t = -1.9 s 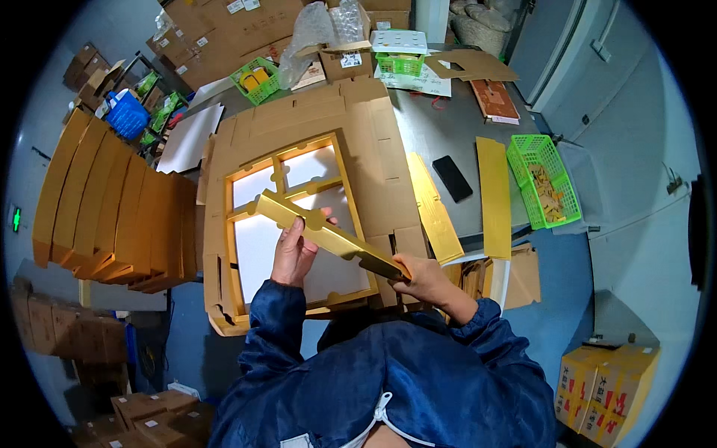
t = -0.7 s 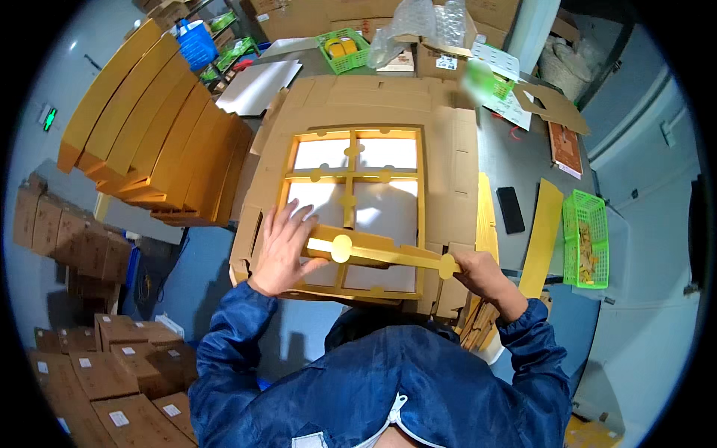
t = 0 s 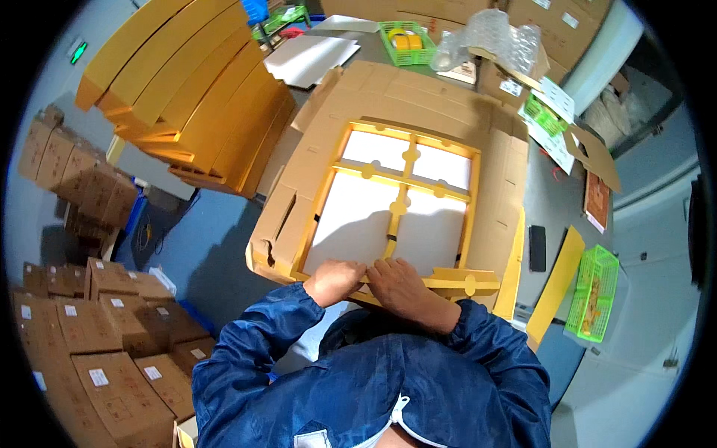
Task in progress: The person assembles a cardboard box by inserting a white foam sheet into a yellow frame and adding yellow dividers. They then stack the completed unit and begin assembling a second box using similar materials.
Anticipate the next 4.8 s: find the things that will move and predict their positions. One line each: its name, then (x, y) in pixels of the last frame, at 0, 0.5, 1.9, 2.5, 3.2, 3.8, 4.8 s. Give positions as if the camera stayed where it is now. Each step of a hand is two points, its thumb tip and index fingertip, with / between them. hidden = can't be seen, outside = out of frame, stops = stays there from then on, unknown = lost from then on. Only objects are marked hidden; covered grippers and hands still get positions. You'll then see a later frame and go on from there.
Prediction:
gold cardboard divider strip: (409, 280) (391, 242) (389, 234) (389, 229) (386, 228) stops
left hand: (361, 282)/(358, 274) (321, 236)/(309, 228) (380, 240)/(380, 230) (389, 243)/(381, 239) (388, 238)/(378, 233) (441, 255)/(439, 246) (422, 253)/(422, 244)
right hand: (375, 284)/(377, 275) (348, 228)/(350, 228) (395, 246)/(405, 236) (396, 237)/(407, 242) (396, 238)/(403, 231) (437, 283)/(449, 274) (434, 275)/(443, 268)

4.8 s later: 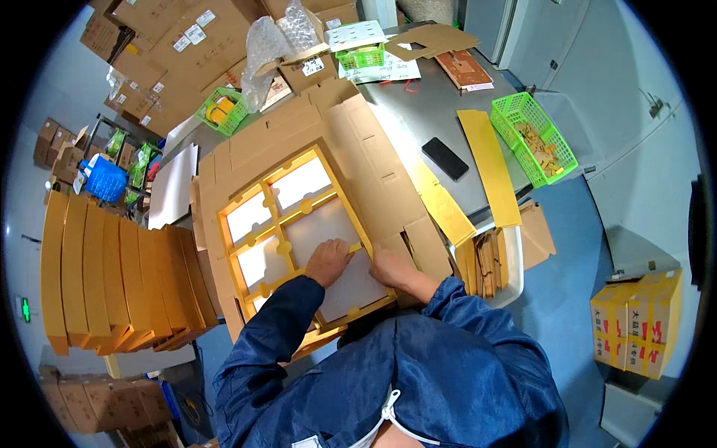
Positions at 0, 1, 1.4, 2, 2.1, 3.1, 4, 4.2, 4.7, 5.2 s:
gold cardboard divider strip: (305, 270) (311, 205) (316, 215) (323, 245) (323, 241) hidden hidden hidden hidden hidden
gold tray with white lining and dividers: (294, 244) (294, 221) (299, 218) (307, 229) (309, 224) hidden (39, 275) (33, 262) (40, 272) (40, 272)
brown and gold foldable cardboard tray: (364, 185) (364, 185) (364, 185) (364, 185) (364, 185) (364, 185) (364, 185) (364, 185) (364, 185) (297, 215)
left hand: (350, 258)/(345, 252) (300, 236)/(285, 221) (276, 284)/(260, 292) (304, 310)/(296, 302) (309, 314)/(300, 308) unknown
right hand: (375, 265)/(378, 253) (356, 183)/(349, 168) (301, 228)/(296, 201) (390, 208)/(390, 189) (396, 220)/(395, 209) (361, 224)/(346, 202) (345, 253)/(338, 239) (377, 251)/(373, 239) (421, 193)/(430, 178) (392, 183)/(391, 178)

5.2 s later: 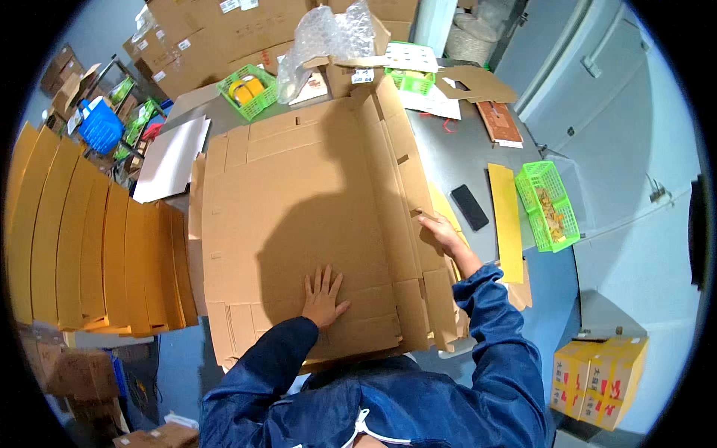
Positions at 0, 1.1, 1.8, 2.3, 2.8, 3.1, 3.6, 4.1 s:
brown and gold foldable cardboard tray: (314, 230) (272, 258) (264, 256) (269, 252) (280, 273) (289, 267) (284, 267) (273, 273)
left hand: (349, 302)/(339, 273) (243, 271)/(225, 265) (237, 270)/(233, 273) (249, 271)/(239, 258) (238, 328)/(247, 311) (244, 357)/(268, 346) (257, 368)/(270, 346) (292, 335)/(290, 330)
right hand: (419, 221)/(416, 215) (394, 231)/(404, 218) (386, 226)/(399, 218) (388, 230)/(396, 216) (422, 276)/(401, 269) (420, 302)/(401, 291) (412, 310)/(405, 304) (385, 307)/(385, 301)

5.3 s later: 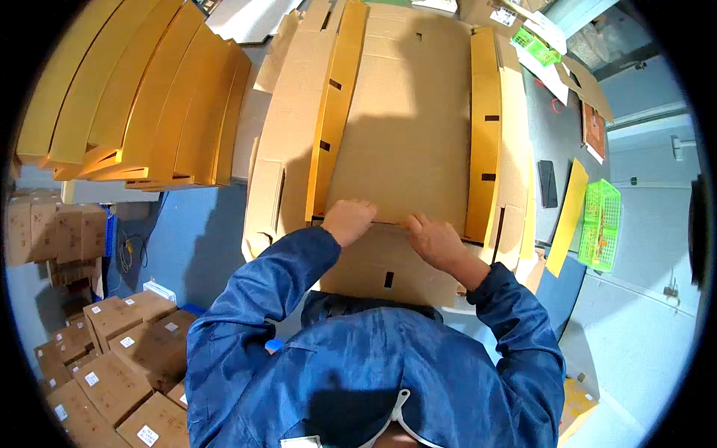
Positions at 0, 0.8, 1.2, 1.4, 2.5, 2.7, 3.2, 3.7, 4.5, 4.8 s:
brown and gold foldable cardboard tray: (403, 146) (410, 150) (397, 148) (394, 136) (395, 142) (396, 140) (403, 154) (395, 152) (424, 156) (427, 146)
left hand: (369, 221)/(366, 216) (408, 255)/(414, 254) (347, 226)/(348, 209) (337, 253)/(346, 222) (327, 241)/(330, 237) (333, 238)/(339, 233) (358, 278)/(368, 257) (252, 176)/(259, 156) (315, 202)/(313, 200) (332, 201)/(337, 198)
right hand: (417, 238)/(413, 224) (444, 275)/(440, 266) (430, 241)/(431, 235) (458, 222)/(449, 203) (363, 255)/(360, 235) (347, 249)/(343, 237) (465, 240)/(458, 230) (391, 271)/(378, 260) (462, 281)/(462, 282) (455, 241)/(457, 237)

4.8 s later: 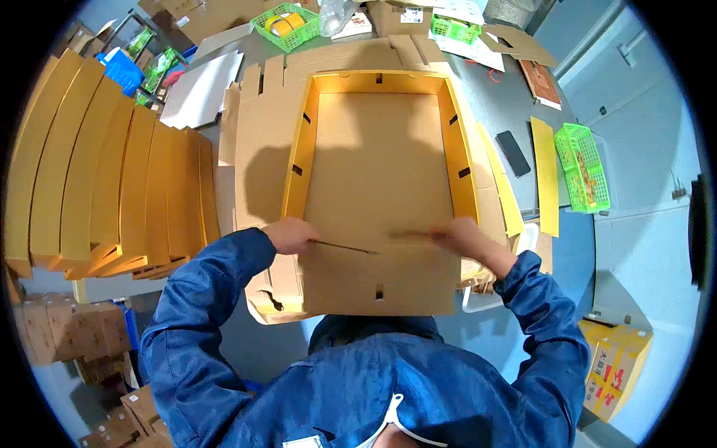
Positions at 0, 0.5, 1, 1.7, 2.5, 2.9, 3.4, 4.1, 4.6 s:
brown and gold foldable cardboard tray: (379, 168) (380, 157) (378, 156) (376, 157) (376, 153) (375, 154) (377, 153) (369, 169) (375, 172)
left hand: (313, 246)/(317, 242) (352, 232)/(340, 227) (360, 220)/(351, 214) (335, 291)/(357, 258) (380, 222)/(378, 217) (376, 233)/(376, 221) (390, 219)/(392, 212) (321, 225)/(316, 211) (332, 270)/(331, 237)
right hand: (436, 244)/(438, 240) (413, 227)/(412, 220) (415, 222)/(413, 219) (416, 223)/(414, 219) (412, 226)/(409, 222) (409, 225)/(407, 220) (401, 296)/(386, 274) (398, 232)/(400, 221) (452, 245)/(446, 218)

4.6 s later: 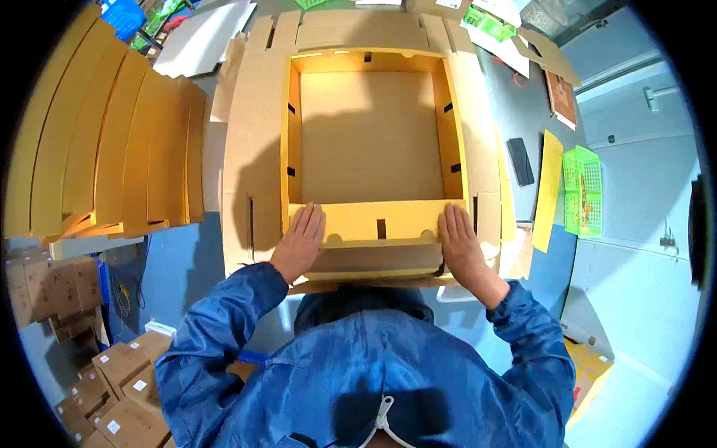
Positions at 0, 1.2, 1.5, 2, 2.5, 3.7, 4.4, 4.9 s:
brown and gold foldable cardboard tray: (372, 146) (411, 145) (421, 146) (467, 200) stops
white foam sheet: (202, 40) (202, 40) (202, 40) (202, 40) (200, 44) (424, 110) (419, 163) (423, 160)
left hand: (319, 249)/(322, 215) (385, 207)/(379, 181) (342, 181)/(332, 160) (212, 71)/(209, 72) (209, 80)/(208, 82) (295, 239)/(295, 201) (320, 246)/(314, 228) (306, 257)/(298, 243)
right hand: (446, 243)/(446, 215) (462, 148)/(460, 126) (381, 133)/(384, 112) (392, 147)/(394, 124) (393, 152)/(397, 127) (531, 217)/(543, 202) (619, 254)/(634, 255) (571, 325)/(581, 322)

